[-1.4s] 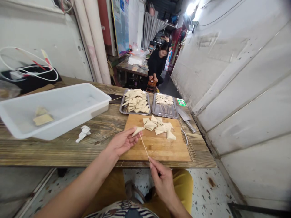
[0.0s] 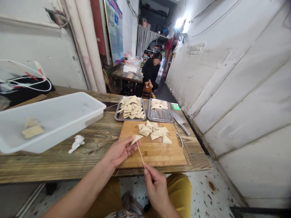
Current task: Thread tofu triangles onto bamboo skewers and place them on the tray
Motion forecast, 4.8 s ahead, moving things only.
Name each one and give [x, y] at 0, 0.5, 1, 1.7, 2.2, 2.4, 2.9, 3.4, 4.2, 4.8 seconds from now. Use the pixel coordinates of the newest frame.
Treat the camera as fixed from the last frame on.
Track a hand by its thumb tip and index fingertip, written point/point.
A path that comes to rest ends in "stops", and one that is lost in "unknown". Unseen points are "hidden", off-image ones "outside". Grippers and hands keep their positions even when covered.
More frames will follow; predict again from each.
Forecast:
pale bamboo skewer: [142, 158] [141, 158] [141, 161] [145, 156] [153, 155] [159, 153] [159, 156] [160, 158] [144, 157] [142, 155]
tofu triangle: [136, 139] [135, 139] [136, 142] [145, 152] [152, 149] [158, 147] [158, 151] [160, 154] [145, 160] [143, 158]
tofu triangle: hidden hidden hidden hidden hidden [143, 126] [147, 129] [151, 131] [134, 133] [134, 134]
left hand: [135, 138]/[137, 138] [133, 138]/[135, 136] [134, 141]/[135, 139] [144, 150]/[146, 150] [151, 145]/[153, 147] [143, 129]/[141, 126] [148, 132]/[147, 126] [151, 133]/[153, 129] [132, 133]/[134, 132] [132, 133]/[133, 132]
right hand: [146, 171]/[141, 165] [145, 172]/[139, 165] [144, 173]/[138, 167] [146, 159]/[142, 164] [155, 159]/[150, 160] [160, 157]/[155, 159] [160, 161]/[155, 164] [162, 164]/[157, 167] [149, 171]/[143, 172] [147, 169]/[142, 170]

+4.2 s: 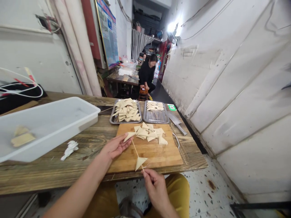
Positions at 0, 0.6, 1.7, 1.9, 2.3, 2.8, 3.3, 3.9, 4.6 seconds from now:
pale bamboo skewer: [139, 159] [137, 157] [138, 157] [139, 158] [144, 155] [152, 155] [145, 157] [142, 158] [142, 158]
tofu triangle: [140, 162] [139, 161] [140, 160] [140, 159] [144, 155] [152, 155] [146, 159] [143, 161] [143, 161]
tofu triangle: [130, 136] [129, 136] [133, 139] [135, 142] [142, 147] [151, 148] [143, 152] [140, 153] [140, 154]
tofu triangle: hidden hidden hidden hidden hidden [144, 133] [137, 133] [133, 135] [134, 134]
left hand: [128, 136]/[129, 134] [127, 136]/[129, 134] [131, 137]/[133, 137] [133, 139]/[135, 139] [141, 145]/[142, 145] [146, 135]/[146, 131] [136, 133]/[137, 131] [133, 133]/[134, 132] [132, 133]/[134, 132]
right hand: [145, 173]/[139, 174] [143, 171]/[137, 173] [143, 171]/[138, 172] [143, 170]/[138, 173] [147, 164]/[142, 165] [155, 164]/[150, 165] [149, 172]/[144, 170] [147, 173]/[142, 172] [147, 172]/[142, 173]

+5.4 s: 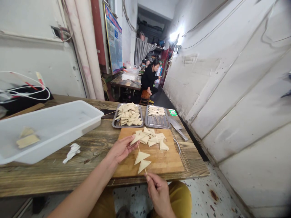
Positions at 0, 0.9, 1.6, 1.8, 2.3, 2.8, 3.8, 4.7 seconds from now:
pale bamboo skewer: [143, 162] [144, 161] [143, 161] [143, 161] [151, 158] [146, 161] [146, 160] [147, 158]
tofu triangle: [144, 165] [145, 163] [144, 162] [144, 162] [151, 158] [146, 161] [146, 159] [147, 155]
tofu triangle: [141, 157] [142, 155] [141, 154] [142, 154] [149, 150] [144, 153] [145, 149] [145, 145]
tofu triangle: [136, 139] [138, 140] [139, 141] [141, 141] [148, 143] [144, 142] [142, 140] [142, 137]
left hand: [134, 138]/[137, 136] [135, 138]/[138, 137] [137, 139]/[139, 138] [138, 140]/[140, 139] [144, 142]/[145, 142] [144, 146]/[145, 145] [146, 148]/[148, 148] [148, 153]/[148, 154]
right hand: [147, 177]/[142, 177] [148, 175]/[143, 174] [147, 174]/[141, 174] [147, 173]/[141, 174] [153, 168]/[148, 170] [149, 172]/[144, 174] [148, 171]/[143, 172] [148, 166]/[143, 168]

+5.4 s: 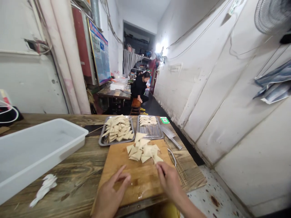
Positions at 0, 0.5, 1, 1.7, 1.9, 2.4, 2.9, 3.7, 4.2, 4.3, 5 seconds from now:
brown bamboo skewer: hidden hidden hidden hidden hidden [189, 179] [173, 165] [167, 186] [134, 213] [132, 213] [135, 198]
tofu triangle: hidden hidden hidden hidden hidden [134, 148] [132, 161] [121, 160] [118, 162] [115, 161] [117, 161]
right hand: [158, 165]/[154, 167] [154, 126]/[156, 125] [163, 131]/[166, 132] [183, 171]/[185, 172] [180, 170]/[184, 171] [191, 177]/[190, 179] [175, 175]/[175, 177] [168, 182]/[165, 176] outside outside [139, 212]/[131, 199]

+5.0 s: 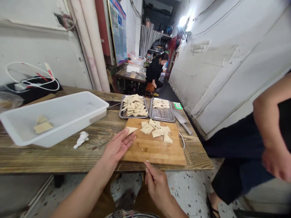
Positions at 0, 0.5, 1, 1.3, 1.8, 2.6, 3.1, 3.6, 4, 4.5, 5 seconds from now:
brown bamboo skewer: [145, 161] [143, 158] [143, 158] [143, 158] [143, 157] [143, 156] [145, 156] [150, 154] [157, 152] [158, 155] [158, 155]
tofu triangle: [131, 130] [133, 131] [134, 132] [135, 133] [135, 133] [136, 134] [139, 137] [150, 148] [156, 149] [158, 152] [158, 153]
left hand: [129, 132]/[129, 130] [130, 132]/[131, 130] [131, 133]/[131, 131] [132, 134]/[133, 132] [132, 132]/[133, 131] [133, 134]/[134, 133] [136, 137]/[137, 135] [150, 147]/[150, 147] [147, 131]/[143, 128] [142, 134]/[144, 129] [147, 136]/[147, 130]
right hand: [147, 171]/[141, 161] [147, 170]/[142, 160] [148, 170]/[142, 161] [147, 170]/[142, 162] [148, 169]/[141, 161] [148, 167]/[141, 160] [148, 166]/[141, 162] [151, 158]/[146, 162] [158, 155]/[153, 158] [159, 158]/[154, 161] [159, 159]/[154, 163]

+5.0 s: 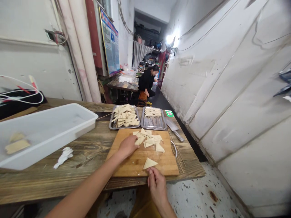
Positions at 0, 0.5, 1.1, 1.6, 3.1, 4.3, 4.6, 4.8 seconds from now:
brown bamboo skewer: [149, 166] [140, 170] [137, 173] [137, 173] [136, 173] [138, 167] [144, 165] [149, 166]
tofu triangle: [149, 163] [141, 170] [137, 174] [137, 174] [136, 173] [137, 164] [144, 163] [149, 164]
tofu triangle: [139, 140] [130, 143] [127, 144] [127, 145] [130, 149] [136, 155] [142, 154] [148, 155]
left hand: [138, 146]/[138, 141] [128, 143]/[128, 141] [124, 145]/[125, 143] [125, 145]/[125, 144] [128, 147]/[129, 147] [135, 153]/[136, 153] [133, 141]/[133, 140] [138, 139]/[135, 135]
right hand: [150, 170]/[146, 176] [143, 178]/[138, 183] [138, 182]/[133, 190] [138, 182]/[134, 191] [138, 181]/[135, 191] [138, 172]/[135, 181] [145, 170]/[141, 177] [150, 170]/[145, 176]

